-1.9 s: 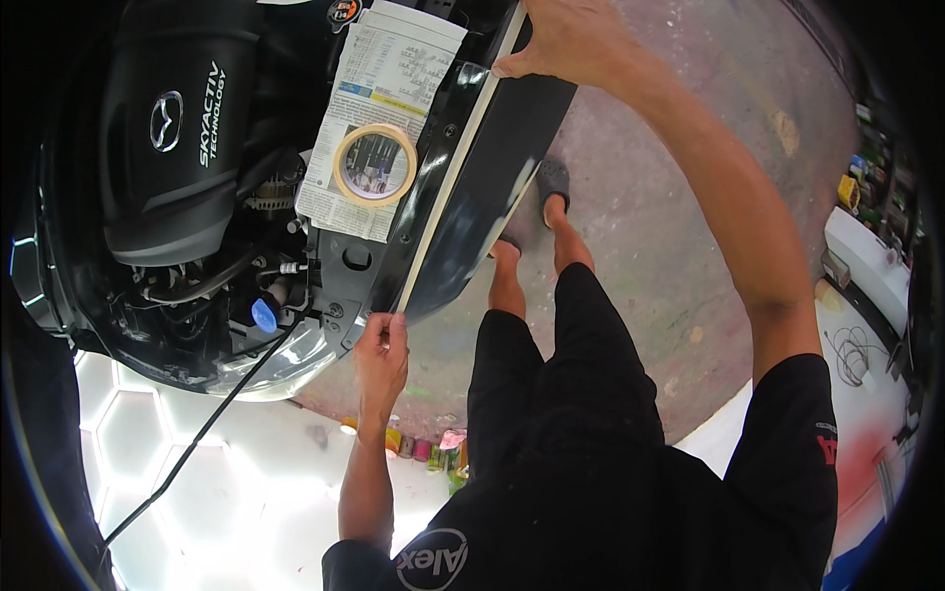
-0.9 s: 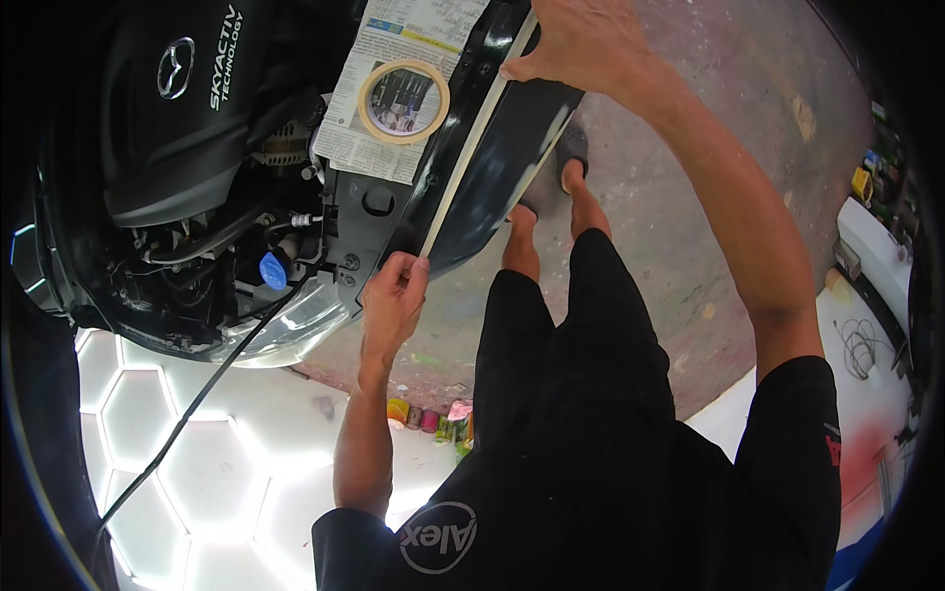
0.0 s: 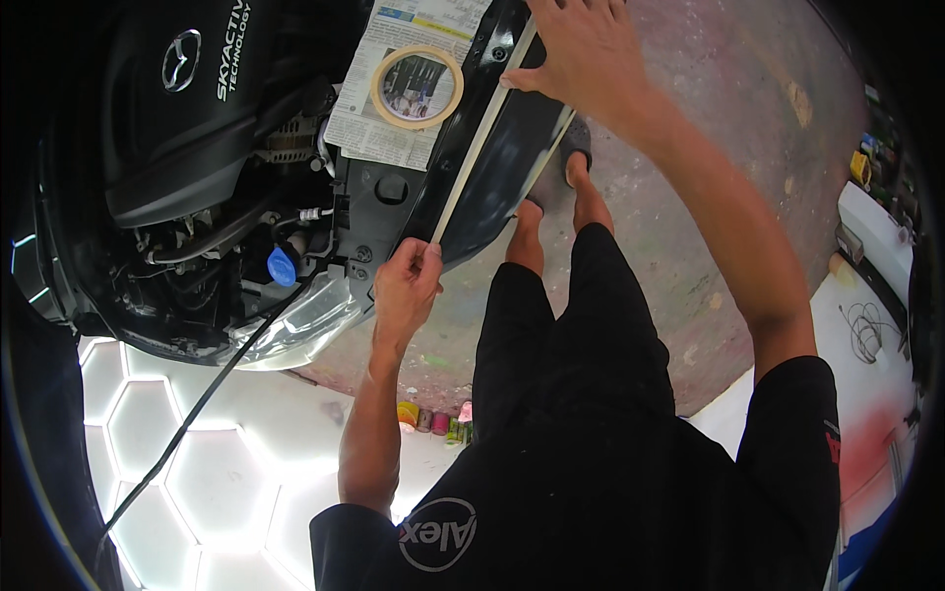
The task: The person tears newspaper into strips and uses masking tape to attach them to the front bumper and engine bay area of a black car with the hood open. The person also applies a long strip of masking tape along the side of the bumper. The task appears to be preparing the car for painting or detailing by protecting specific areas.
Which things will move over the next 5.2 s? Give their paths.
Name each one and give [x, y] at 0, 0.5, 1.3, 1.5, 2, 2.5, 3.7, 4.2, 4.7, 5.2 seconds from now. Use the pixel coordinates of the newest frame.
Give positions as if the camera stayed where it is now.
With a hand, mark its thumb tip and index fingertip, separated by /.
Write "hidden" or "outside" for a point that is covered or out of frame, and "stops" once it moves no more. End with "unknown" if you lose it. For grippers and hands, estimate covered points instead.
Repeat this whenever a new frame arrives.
long masking tape strip: [484, 127] [478, 139] [483, 147] [482, 146] [473, 138] [474, 131] [431, 233] stops
left hand: [436, 247]/[436, 260] [436, 244]/[436, 258] [437, 239]/[437, 256] [436, 236]/[436, 256] [435, 232]/[433, 253] [431, 236]/[430, 251] [388, 320]/[394, 323] [390, 303]/[396, 307] stops
right hand: [511, 73]/outside [512, 130]/[497, 115] [511, 156]/[492, 139] [511, 156]/[491, 138] [507, 163]/[485, 144] [471, 234]/[447, 216] [477, 224]/[442, 215] [477, 222]/[440, 214] [470, 235]/[434, 226] [456, 263]/[427, 253]

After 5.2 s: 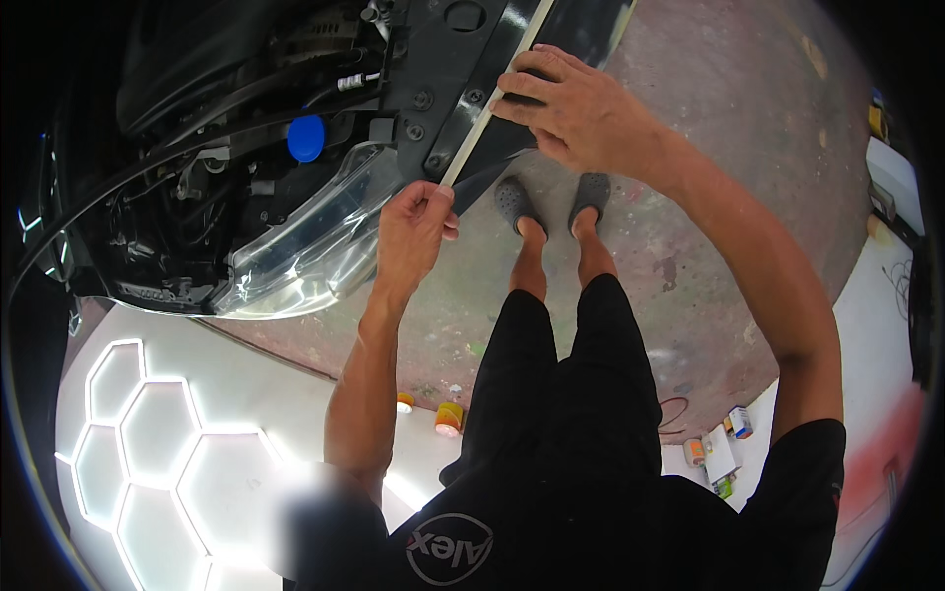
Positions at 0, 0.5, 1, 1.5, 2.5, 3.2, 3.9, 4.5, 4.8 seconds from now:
left hand: [445, 185]/[450, 200] [439, 180]/[444, 200] [432, 168]/[431, 192] [435, 164]/[432, 193] [411, 182]/[409, 200] [415, 187]/[412, 202] [400, 202]/[392, 218] [406, 200]/[401, 214] [405, 201]/[398, 214]
right hand: [533, 124]/[496, 105] [522, 137]/[485, 120] [518, 148]/[480, 125] [521, 148]/[481, 125] [488, 182]/[450, 154] [487, 189]/[447, 161] [467, 198]/[426, 176] [466, 199]/[429, 179] [459, 209]/[419, 187]

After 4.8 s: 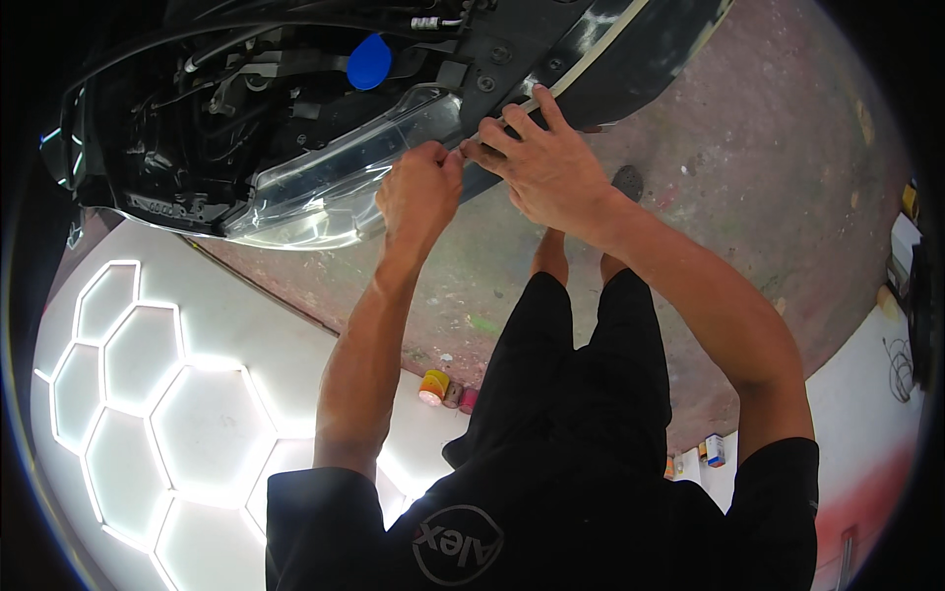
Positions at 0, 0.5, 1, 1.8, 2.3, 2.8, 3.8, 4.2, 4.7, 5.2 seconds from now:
long masking tape strip: [582, 65] [591, 57] [604, 46] [626, 23] outside stops
left hand: [457, 155]/[445, 167] [442, 177]/[429, 190] [446, 168]/[430, 185] [409, 193]/[386, 216] [419, 206]/[406, 196] outside outside unknown
right hand: [511, 175]/[477, 144] [506, 173]/[470, 142] [511, 178]/[464, 147] [511, 183]/[460, 153] [572, 214]/[573, 149] outside unknown

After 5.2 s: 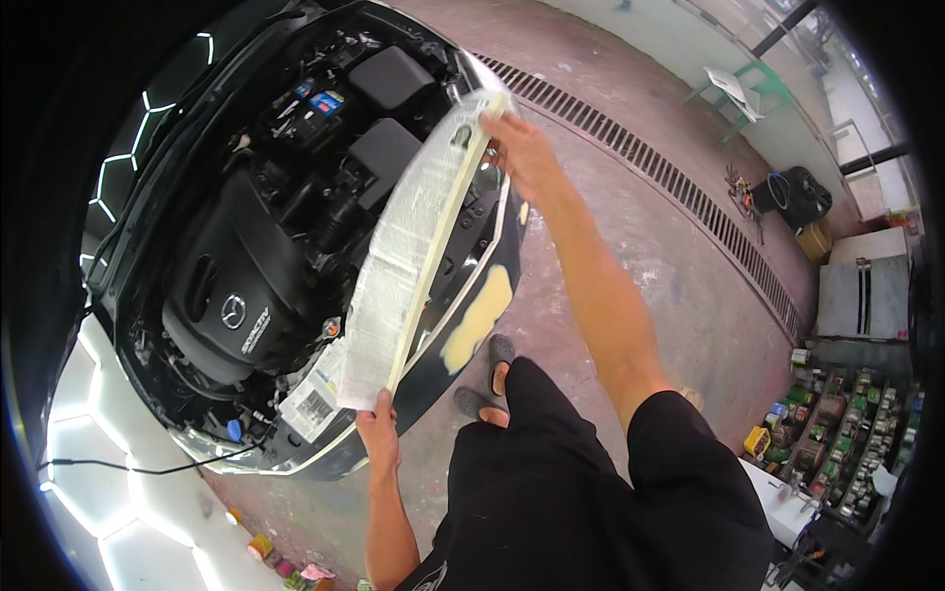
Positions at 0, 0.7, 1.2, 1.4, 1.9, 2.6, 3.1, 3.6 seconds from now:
newspaper strip with taped edge: [409, 244] [470, 230] [481, 228] [483, 226] [482, 227] [481, 232] stops
left hand: [383, 393]/[389, 394] [447, 363]/[440, 364] [462, 369]/[456, 372] [464, 365]/[458, 368] [467, 362]/[459, 364] [456, 362]/[445, 362] [436, 355]/[426, 355] [423, 342]/[410, 345]
right hand: [482, 121]/[475, 124] [509, 149]/[507, 153] [509, 150]/[510, 148] [509, 147]/[515, 144] [498, 182]/[506, 157] [512, 217]/[500, 212] [510, 243]/[497, 236] [516, 256]/[497, 246]

